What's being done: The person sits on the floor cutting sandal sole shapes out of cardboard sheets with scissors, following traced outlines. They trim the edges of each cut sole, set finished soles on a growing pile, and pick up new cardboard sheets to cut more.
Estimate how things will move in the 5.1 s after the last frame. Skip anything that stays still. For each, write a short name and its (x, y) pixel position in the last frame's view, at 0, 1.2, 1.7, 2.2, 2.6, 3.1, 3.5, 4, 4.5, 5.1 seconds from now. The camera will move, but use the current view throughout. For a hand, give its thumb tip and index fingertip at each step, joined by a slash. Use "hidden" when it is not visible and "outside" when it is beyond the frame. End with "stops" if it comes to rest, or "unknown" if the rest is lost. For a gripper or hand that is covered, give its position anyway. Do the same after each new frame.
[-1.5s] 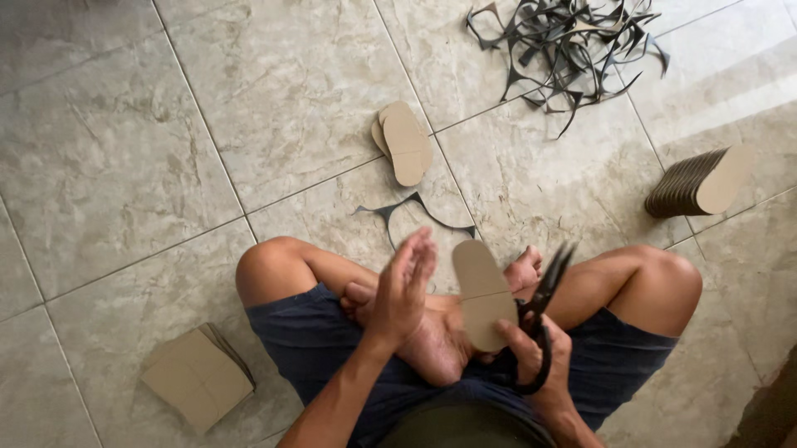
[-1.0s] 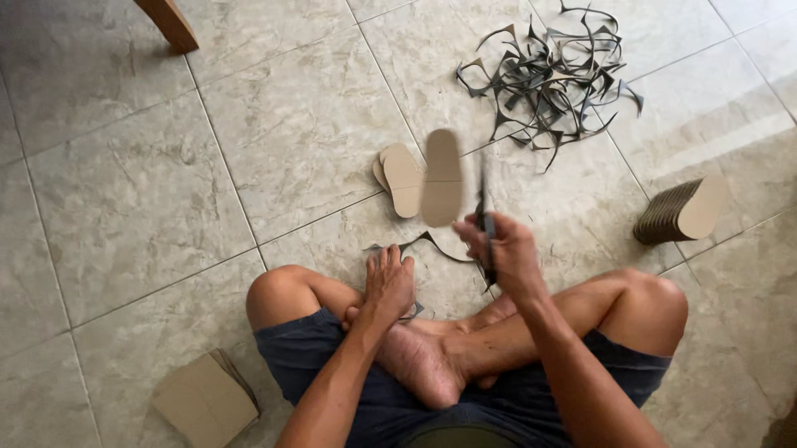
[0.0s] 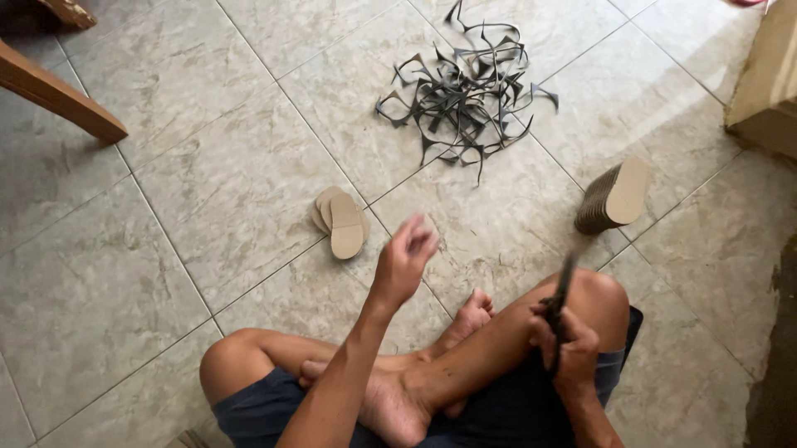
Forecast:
black scissors: (557, 314) (343, 404) (400, 316) (451, 331) (397, 376) (402, 384) (408, 390) (407, 397) (420, 392) (422, 377)
cardboard sheet with traced sole outlines and black backing: hidden outside (310, 344) (303, 323) (294, 304) (304, 306) (302, 321) (322, 339) (322, 344) (341, 350)
left hand: (437, 236)/(421, 209) (181, 444)/outside (275, 382)/(258, 364) (317, 345)/(327, 343) (321, 347)/(344, 352) (326, 353)/(344, 364) (312, 357)/(329, 362) (333, 379)/(348, 388) (310, 371)/(330, 374) (322, 365)/(334, 398)
right hand: (531, 314)/(534, 305) (334, 427)/(350, 426) (386, 350)/(380, 343) (440, 343)/(450, 368) (389, 409)/(375, 374) (390, 420)/(393, 384) (399, 419)/(407, 409) (390, 416)/(386, 391) (414, 418)/(420, 418) (405, 400)/(405, 377)

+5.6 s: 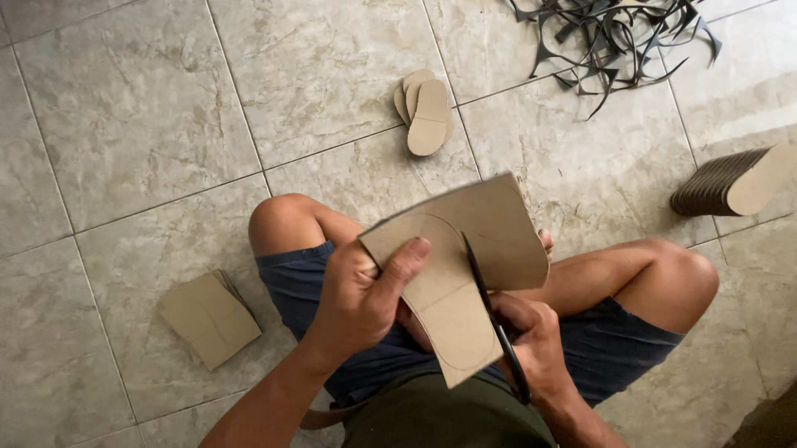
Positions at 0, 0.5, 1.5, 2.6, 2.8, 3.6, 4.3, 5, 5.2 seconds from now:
black scissors: (493, 317) (492, 320) (490, 326) (497, 320) (494, 319) (498, 325) (492, 335) stops
cardboard sheet with traced sole outlines and black backing: (457, 264) (459, 290) (434, 323) (401, 299) (393, 289) (390, 279) (388, 238) (414, 254) (414, 257)
left hand: (422, 248)/(423, 268) (428, 265)/(426, 292) (442, 291)/(442, 304) (449, 289)/(460, 278) (439, 278)/(444, 292) (436, 282)/(441, 293) (411, 251)/(406, 265) (408, 263)/(409, 277) (412, 266)/(411, 284)
right hand: (471, 330)/(480, 315) (476, 331)/(486, 327) (474, 346)/(471, 332) (493, 349)/(470, 304) (484, 347)/(468, 316) (494, 357)/(476, 330) (486, 370)/(471, 342) (487, 371)/(487, 352) (485, 373)/(482, 352)

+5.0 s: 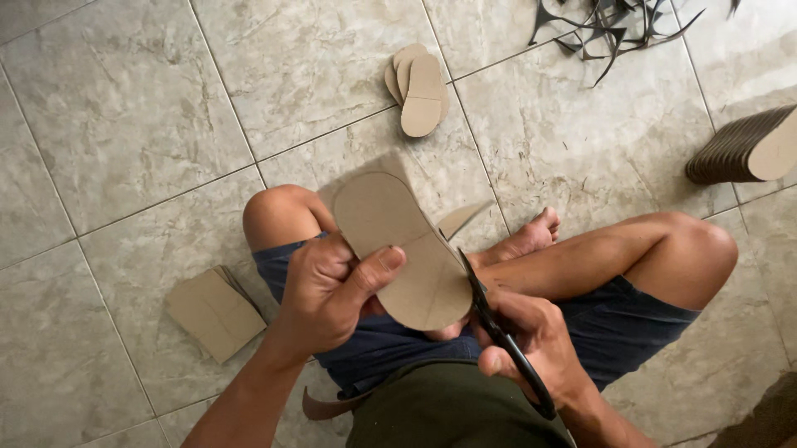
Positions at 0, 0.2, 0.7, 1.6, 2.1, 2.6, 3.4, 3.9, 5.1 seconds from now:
black scissors: (492, 326) (492, 327) (496, 323) (508, 326) (510, 321) (503, 321) (502, 323) (504, 325) (508, 313)
cardboard sheet with traced sole outlines and black backing: (401, 243) (402, 244) (418, 257) (449, 291) (459, 308) (462, 328) (439, 340) (421, 343) (390, 298)
left hand: (394, 252)/(397, 267) (397, 256)/(400, 274) (415, 264)/(416, 282) (431, 260)/(439, 253) (441, 273)/(452, 259) (446, 288)/(459, 271) (450, 304)/(471, 297) (445, 305)/(464, 308) (451, 278)/(461, 286)
right hand: (483, 363)/(487, 339) (481, 365)/(481, 340) (471, 340)/(479, 324) (486, 346)/(489, 332) (476, 340)/(489, 333) (477, 341)/(483, 331) (487, 348)/(473, 317) (491, 350)/(480, 323) (517, 351)/(478, 298)

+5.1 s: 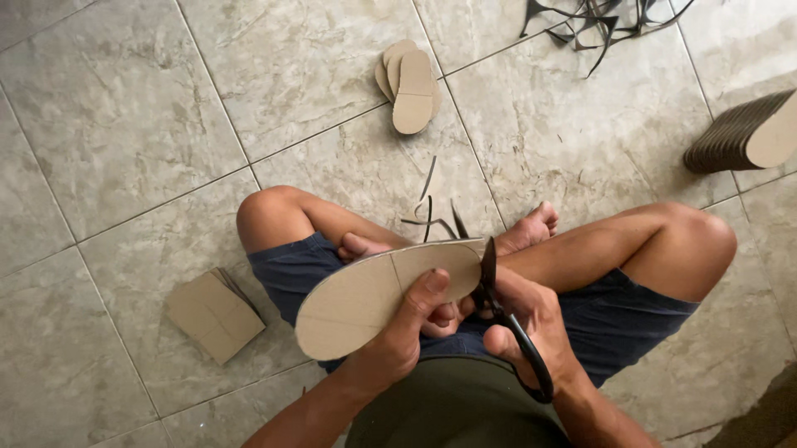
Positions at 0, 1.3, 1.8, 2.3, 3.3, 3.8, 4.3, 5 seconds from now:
black scissors: (496, 309) (485, 321) (537, 289) (505, 286) (561, 277) (522, 286) (582, 304) (579, 217)
cardboard sheet with traced sole outlines and black backing: (386, 296) (367, 259) (457, 185) (457, 185) (457, 185) (457, 185) (471, 187) (348, 272)
cut cardboard sole with black backing: hidden hidden (453, 277) (454, 261) (472, 264) (472, 276) (524, 273) (516, 180)
left hand: (438, 274)/(449, 282) (416, 283)/(422, 297) (451, 266)/(431, 208) (434, 268)/(449, 240) (474, 275)/(483, 265) (452, 294)/(468, 276) (482, 199)/(494, 159) (295, 256)/(362, 249)
right hand: (503, 347)/(468, 294) (483, 362)/(464, 328) (487, 324)/(481, 308) (478, 305)/(474, 278) (547, 279)/(527, 290) (529, 284)/(507, 298) (544, 309)/(545, 312) (528, 241)/(518, 232)

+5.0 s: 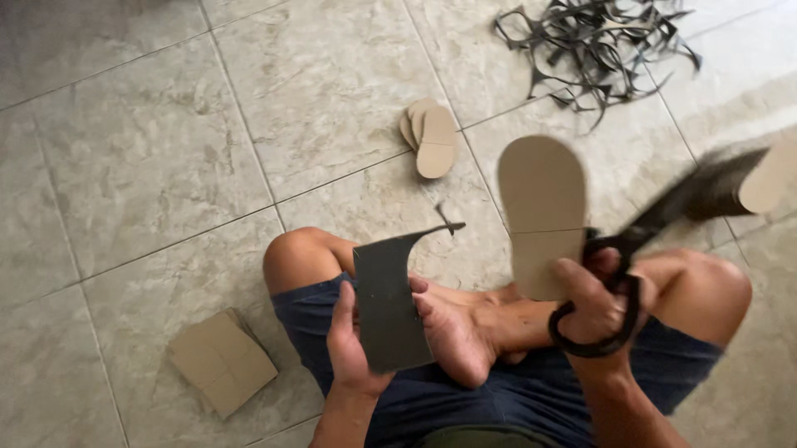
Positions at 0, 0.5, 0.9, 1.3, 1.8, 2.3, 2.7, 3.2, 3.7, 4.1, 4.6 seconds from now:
black scissors: (623, 246) (506, 256) (561, 335) (590, 353) (574, 351) (572, 346) (563, 354) (553, 351) (542, 364) (547, 379) (537, 370)
cardboard sheet with traced sole outlines and black backing: (390, 305) (422, 296) (500, 313) (521, 331) (514, 330) (503, 332) (502, 349) (512, 337) (501, 326) (500, 354) (503, 365)
cut cardboard sole with black backing: (544, 220) (441, 137) stops
left hand: (342, 285)/(408, 279) (404, 284)/(427, 268) (498, 275)/(498, 264) (481, 268)/(478, 252) (481, 280)/(488, 287) (462, 289)/(461, 260) (479, 286)/(480, 289) (520, 341)/(526, 319) (492, 289)/(498, 281) (501, 310)/(504, 314) (500, 316)/(501, 322)
right hand: (573, 270)/(562, 262) (485, 261)/(480, 264) (524, 349)/(528, 336) (553, 368)/(555, 364) (540, 366)/(541, 356) (539, 359)/(537, 350) (537, 376)/(535, 369) (550, 361)/(524, 370) (518, 394)/(502, 357) (509, 369)/(491, 326) (509, 385)/(502, 359)

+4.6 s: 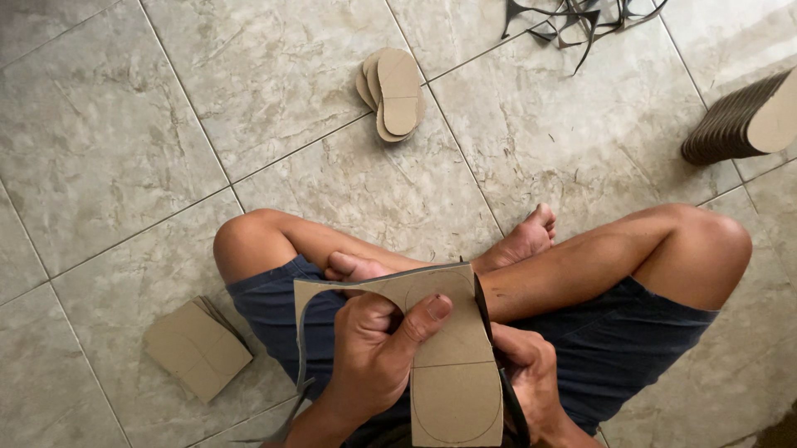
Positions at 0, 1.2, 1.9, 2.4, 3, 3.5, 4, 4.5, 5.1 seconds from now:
black scissors: (496, 352) (489, 356) (487, 352) (487, 334) (489, 339) (482, 341) (484, 353) (481, 362) (483, 356)
cardboard sheet with traced sole outlines and black backing: (448, 355) (417, 377) (373, 349) (378, 315) (379, 311) (373, 291) (369, 279) (376, 259) (398, 277)
left hand: (438, 304)/(445, 308) (436, 328)/(448, 334) (398, 242)/(418, 254) (426, 302)/(369, 260) (427, 296)/(427, 293) (417, 298)/(420, 306) (417, 308)/(424, 299) (404, 286)/(401, 293) (412, 284)/(416, 304)
right hand: (462, 372)/(461, 341) (466, 379)/(456, 348) (469, 382)/(460, 355) (483, 361)/(454, 304) (490, 375)/(459, 322) (476, 372)/(467, 352) (489, 386)/(454, 336) (475, 398)/(466, 371) (467, 392)/(469, 369)

